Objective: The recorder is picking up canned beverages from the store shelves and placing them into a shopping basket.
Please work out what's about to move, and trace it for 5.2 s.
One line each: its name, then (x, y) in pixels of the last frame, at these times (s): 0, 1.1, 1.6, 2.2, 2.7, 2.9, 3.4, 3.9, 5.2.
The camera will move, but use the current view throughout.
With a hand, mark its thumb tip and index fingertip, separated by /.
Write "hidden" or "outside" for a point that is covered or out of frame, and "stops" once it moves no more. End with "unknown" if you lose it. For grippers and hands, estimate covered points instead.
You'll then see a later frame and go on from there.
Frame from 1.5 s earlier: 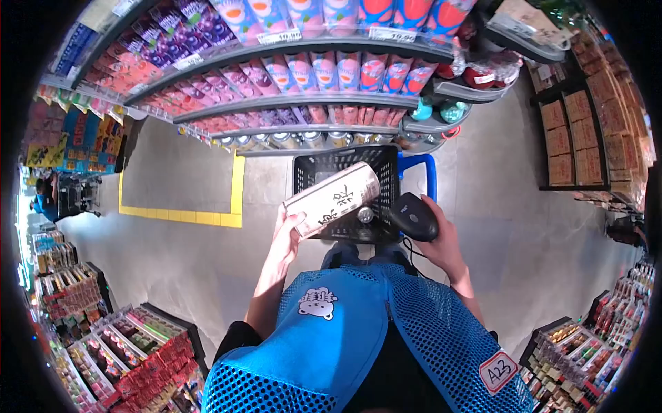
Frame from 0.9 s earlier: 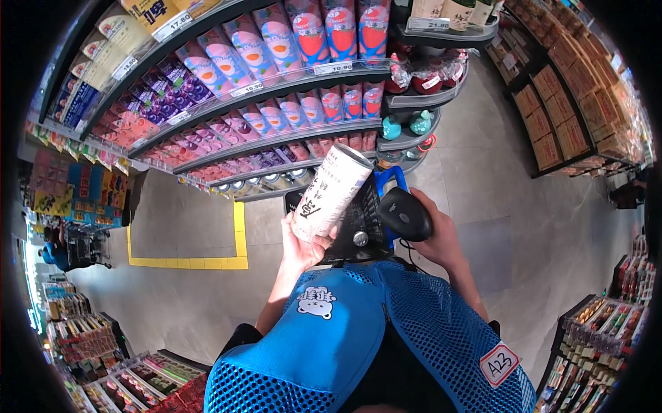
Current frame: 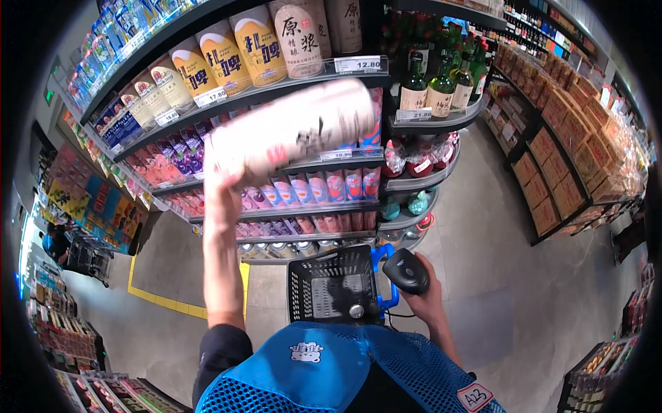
tall beige beer can: (295, 129) (385, 19) (378, 22) (375, 22) (369, 24) (364, 24) (365, 24) (370, 27) (370, 27)
black handheld barcode scanner: (405, 272) (417, 274) (423, 275) (424, 274) (423, 280) (425, 282) (428, 288) (424, 291) (393, 365)
left hand: (234, 166)/(230, 130) (376, 8)/outside (380, 0)/outside (358, 8)/(342, 2) (363, 11)/outside (360, 10)/outside (346, 2)/outside (349, 20)/(344, 14) (361, 324)/(360, 310)
right hand: (400, 287)/(416, 253) (411, 287)/(429, 260) (415, 287)/(433, 262) (417, 288)/(434, 262) (417, 295)/(435, 268) (417, 296)/(437, 268) (419, 300)/(440, 276) (417, 304)/(436, 279) (388, 375)/(398, 356)

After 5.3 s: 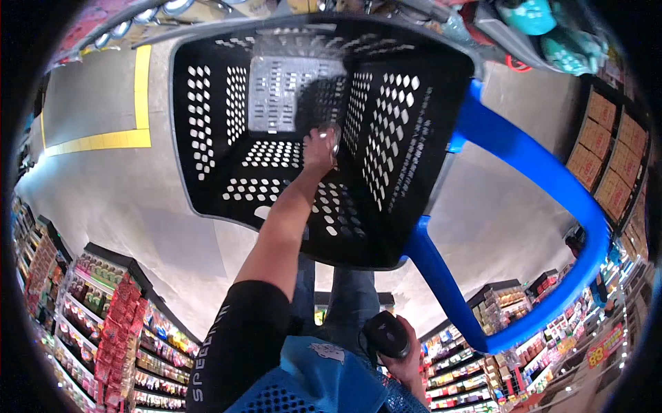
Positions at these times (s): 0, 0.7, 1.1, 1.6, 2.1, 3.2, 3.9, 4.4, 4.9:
tall beige beer can: (329, 141) outside outside hidden hidden hidden hidden hidden hidden
black handheld barcode scanner: (386, 335) outside outside (541, 406) (538, 404) (533, 396) (535, 374) (536, 376) (538, 367)
left hand: (330, 159)/(328, 132) outside unknown
right hand: (373, 352)/(397, 315) (453, 408)/outside outside (518, 408)/(572, 395) (519, 410)/(569, 386) (510, 399)/(563, 384) (508, 379)/(565, 361) (510, 380)/(569, 362) (515, 381)/(566, 346)

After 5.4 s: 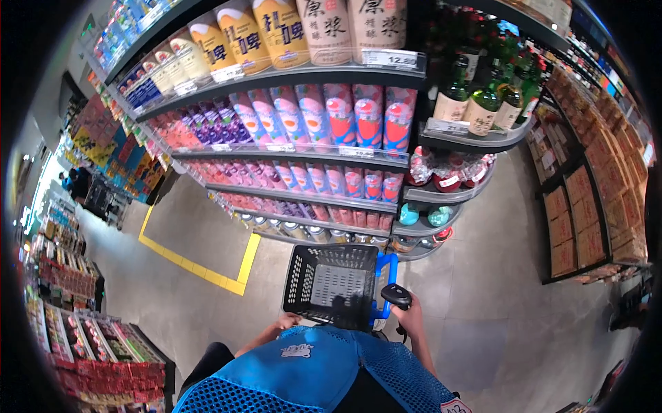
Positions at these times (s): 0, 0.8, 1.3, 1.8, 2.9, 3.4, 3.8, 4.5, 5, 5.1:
black handheld barcode scanner: (396, 296) (359, 294) (349, 285) (270, 309) (226, 297) (213, 291) (203, 286) (206, 355) (224, 329) (224, 324)
left hand: (301, 322)/(300, 321) (294, 336)/(290, 335) (265, 338)/(269, 334) (274, 356)/(285, 341) (209, 293)/(216, 285) (192, 257)/(197, 254) (194, 252)/(205, 252) (218, 321)/(225, 323) (216, 324)/(229, 324) (218, 324)/(230, 325)
right hand: (394, 306)/(400, 298) (357, 306)/(354, 297) (346, 296)/(348, 292) (260, 315)/(259, 308) (221, 303)/(222, 287) (204, 283)/(208, 281) (198, 274)/(203, 278) (206, 336)/(218, 336) (213, 328)/(218, 334) (213, 329)/(220, 329)

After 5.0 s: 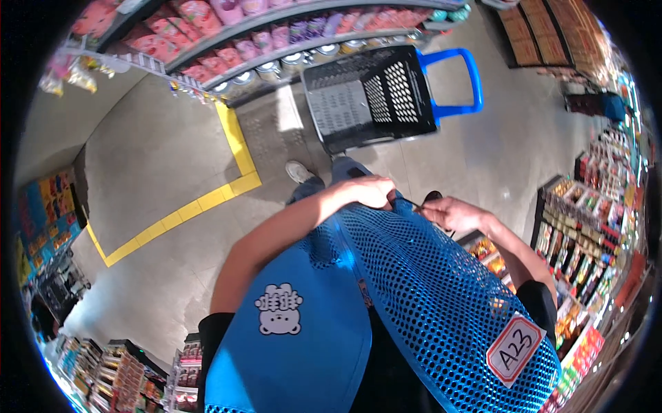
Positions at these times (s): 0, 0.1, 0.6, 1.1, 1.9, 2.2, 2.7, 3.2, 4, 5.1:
black handheld barcode scanner: (433, 200) (422, 196) (413, 190) (413, 190) (410, 191) (405, 183) (397, 172) (423, 171) hidden (428, 183)
left hand: (386, 213)/(389, 201) (388, 212)/(388, 201) (387, 202)/(397, 197) (389, 204)/(401, 203) (394, 209)/(401, 200) (398, 209)/(401, 201) (401, 196)/(400, 188) (413, 184)/(410, 179) (407, 193)/(420, 187) (405, 195)/(412, 184)
right hand: (422, 214)/(416, 217) (421, 216)/(410, 211) (404, 205)/(406, 204) (405, 209)/(403, 210) (398, 214)/(405, 212) (388, 207)/(396, 194) (388, 195)/(392, 187) (399, 190)/(400, 173) (424, 204)/(422, 184) (408, 203)/(409, 188)

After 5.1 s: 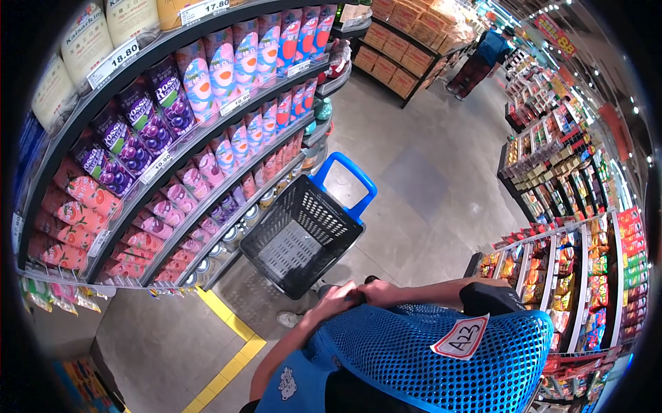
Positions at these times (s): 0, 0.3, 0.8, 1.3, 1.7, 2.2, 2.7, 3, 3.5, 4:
black handheld barcode scanner: (371, 281) (367, 283) (370, 278) (357, 271) (345, 270) stops
black shopping basket with blue handle: (301, 236) (301, 236) (301, 236) (301, 236) (301, 236) (301, 236) (300, 236) (290, 249) (276, 265) (274, 263)
left hand: (357, 302)/(357, 291) (354, 306)/(361, 300) (348, 309)/(344, 303) (338, 290)/(338, 288) (328, 292)/(318, 297) (322, 290)/(315, 288) (319, 280)/(316, 274) (276, 288)/(271, 284) (82, 272)/(61, 277) (55, 231)/(39, 238)
right hand: (364, 307)/(360, 294) (375, 305)/(367, 295) (370, 306)/(362, 297) (370, 288)/(365, 279) (366, 279)/(365, 276) (359, 231)/(357, 228) (353, 182)/(355, 171) (342, 191)/(341, 183) (330, 196)/(330, 191) (329, 204)/(332, 196)

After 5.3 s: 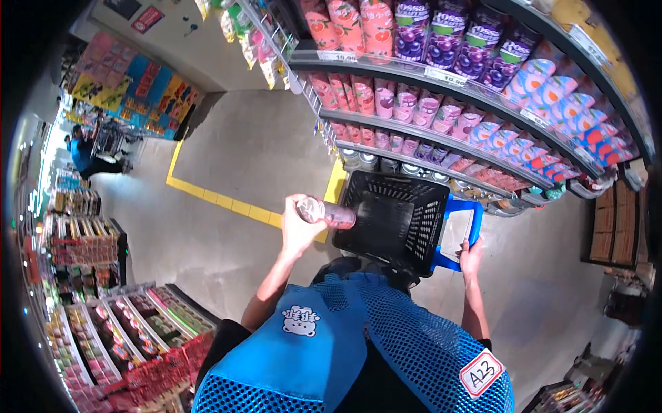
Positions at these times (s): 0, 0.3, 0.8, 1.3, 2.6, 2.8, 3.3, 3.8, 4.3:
pink grapefruit drink can: (327, 214) (329, 237) (314, 225) (302, 212) (312, 220) (321, 230) (357, 237) (351, 240) (348, 243)
pink grapefruit drink can: (320, 25) (320, 25) (315, 20) (323, 19) (313, 90) (359, 187) (393, 229) (382, 237) (362, 241)
left hand: (326, 215)/(304, 195) (327, 242)/(309, 224) (312, 234)/(296, 215) (296, 218)/(284, 200) (309, 227)/(297, 208) (329, 237)/(321, 217) (358, 243)/(359, 227) (356, 244)/(359, 239) (352, 251)/(351, 245)
right hand: (466, 242)/(472, 237) (467, 197)/(483, 182) (304, 18)/outside (310, 9)/outside (306, 99)/(320, 38) (357, 191)/(380, 148) (391, 235)/(398, 220) (382, 241)/(386, 233) (360, 244)/(367, 239)

